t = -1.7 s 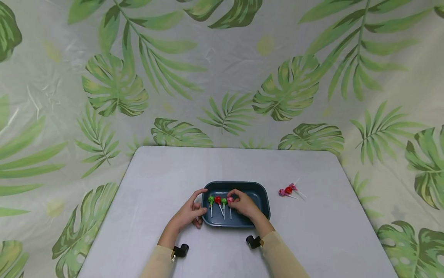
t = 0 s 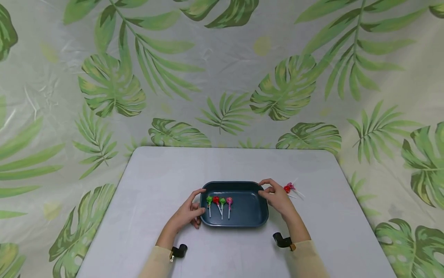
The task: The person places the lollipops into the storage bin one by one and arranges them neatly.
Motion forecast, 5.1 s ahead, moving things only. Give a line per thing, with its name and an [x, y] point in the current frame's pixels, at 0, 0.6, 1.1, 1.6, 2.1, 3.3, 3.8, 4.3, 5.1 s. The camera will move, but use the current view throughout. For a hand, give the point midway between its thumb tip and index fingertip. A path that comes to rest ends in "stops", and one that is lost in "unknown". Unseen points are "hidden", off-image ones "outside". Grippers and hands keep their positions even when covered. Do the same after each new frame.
pink lollipop: [281, 192] [281, 192] [281, 192] [280, 192] [280, 193] [274, 193] [271, 188] [256, 191] [238, 200]
right hand: [261, 187] [282, 187] [285, 191] [284, 191] [281, 194] [275, 190] [272, 184] [257, 187] [239, 196]

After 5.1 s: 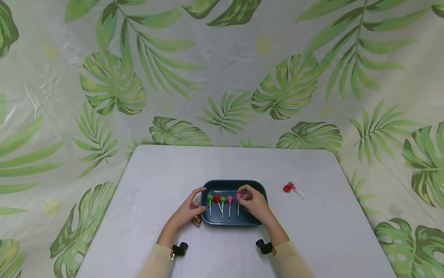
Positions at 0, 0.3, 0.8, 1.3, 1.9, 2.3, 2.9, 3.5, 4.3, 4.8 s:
right hand: [240, 195] [239, 197] [237, 199] [236, 200] [239, 197] [250, 190] [283, 183] [301, 183] [296, 186] [293, 184]

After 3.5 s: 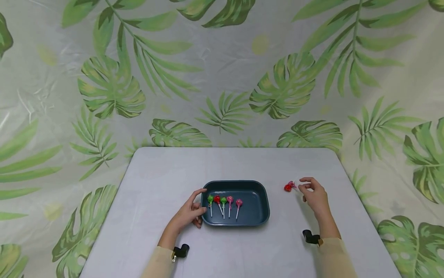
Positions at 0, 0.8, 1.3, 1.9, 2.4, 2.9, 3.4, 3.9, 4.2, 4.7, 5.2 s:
pink lollipop: [292, 185] [292, 185] [290, 184] [290, 182] [292, 183] [293, 182] [284, 178] [270, 182] [259, 188] [245, 196] [244, 202]
right hand: [301, 182] [297, 186] [293, 184] [293, 181] [293, 183] [294, 180] [286, 176] [272, 181] [261, 186] [247, 193] [246, 199]

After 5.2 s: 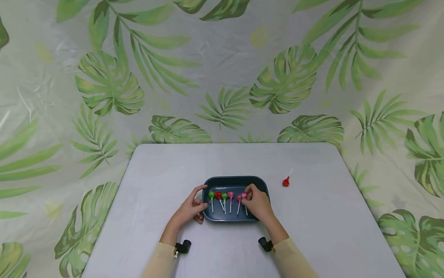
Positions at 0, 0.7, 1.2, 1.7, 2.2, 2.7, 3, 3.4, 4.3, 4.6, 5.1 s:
red lollipop: [286, 181] [286, 181] [286, 181] [286, 181] [286, 181] [286, 181] [286, 182] [286, 182] [285, 182] [282, 179] [268, 179]
right hand: [247, 195] [246, 197] [246, 199] [246, 194] [274, 181] [290, 181] [289, 181] [288, 182] [286, 181] [283, 179] [268, 179]

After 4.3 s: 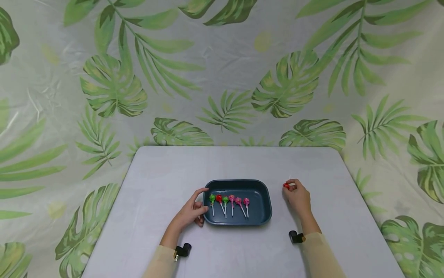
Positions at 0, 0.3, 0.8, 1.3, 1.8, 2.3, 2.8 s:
red lollipop: [287, 185] [283, 183] [269, 182] [248, 189] [240, 192] stops
right hand: [288, 185] [284, 183] [270, 182] [249, 190] [242, 192] stops

